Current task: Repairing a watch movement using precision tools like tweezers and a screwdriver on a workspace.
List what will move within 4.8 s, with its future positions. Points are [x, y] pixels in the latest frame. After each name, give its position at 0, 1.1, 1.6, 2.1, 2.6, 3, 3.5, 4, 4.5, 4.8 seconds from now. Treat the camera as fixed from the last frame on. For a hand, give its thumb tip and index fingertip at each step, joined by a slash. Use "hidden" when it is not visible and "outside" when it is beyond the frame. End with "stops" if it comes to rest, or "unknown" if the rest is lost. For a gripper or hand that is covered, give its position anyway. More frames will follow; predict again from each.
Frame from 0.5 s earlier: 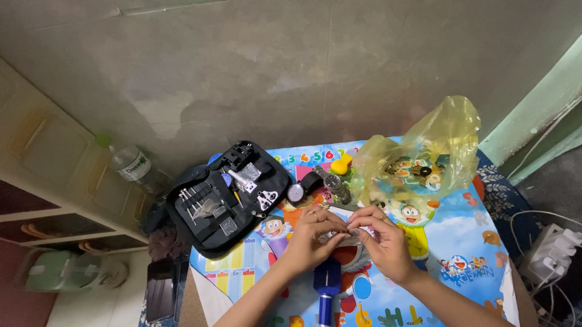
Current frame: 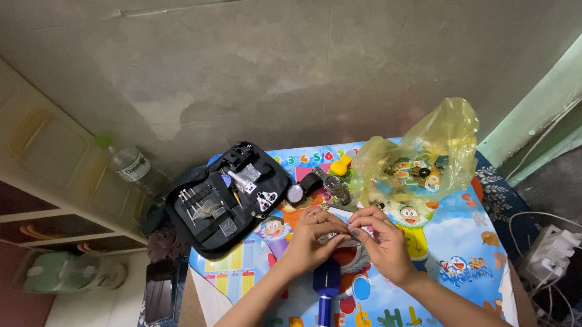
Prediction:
left hand: [348, 236]/[348, 235] [347, 234]/[347, 234] [345, 233]/[343, 238] [342, 233]/[343, 238] [337, 232]/[342, 238] [345, 235]/[338, 238] stops
right hand: [357, 228]/[350, 229] [351, 231]/[345, 229] [344, 238]/[342, 222] [342, 239]/[341, 226] [344, 242]/[343, 229] [345, 239]/[344, 227] [345, 237]/[346, 226] [342, 241]/[344, 232] stops

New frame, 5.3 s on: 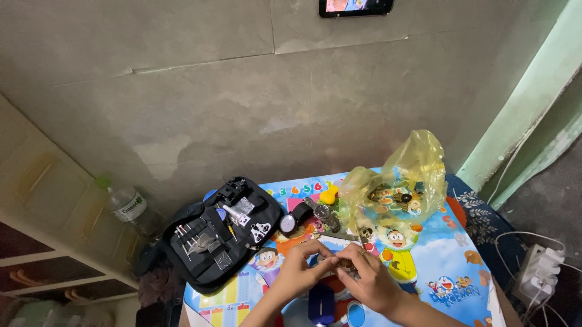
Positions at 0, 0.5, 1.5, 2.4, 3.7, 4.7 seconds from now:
small metal watch movement: [344, 263] [343, 260] [328, 259] [329, 257] stops
left hand: [337, 258]/[334, 262] [334, 255]/[330, 262] [330, 249]/[329, 264] [331, 251]/[328, 261] [330, 262]/[330, 257] [330, 248]/[330, 255]
right hand: [336, 270]/[337, 260] [334, 265]/[335, 258] [333, 264]/[329, 250] [333, 264]/[329, 248] [338, 260]/[332, 249] [334, 257]/[333, 249]

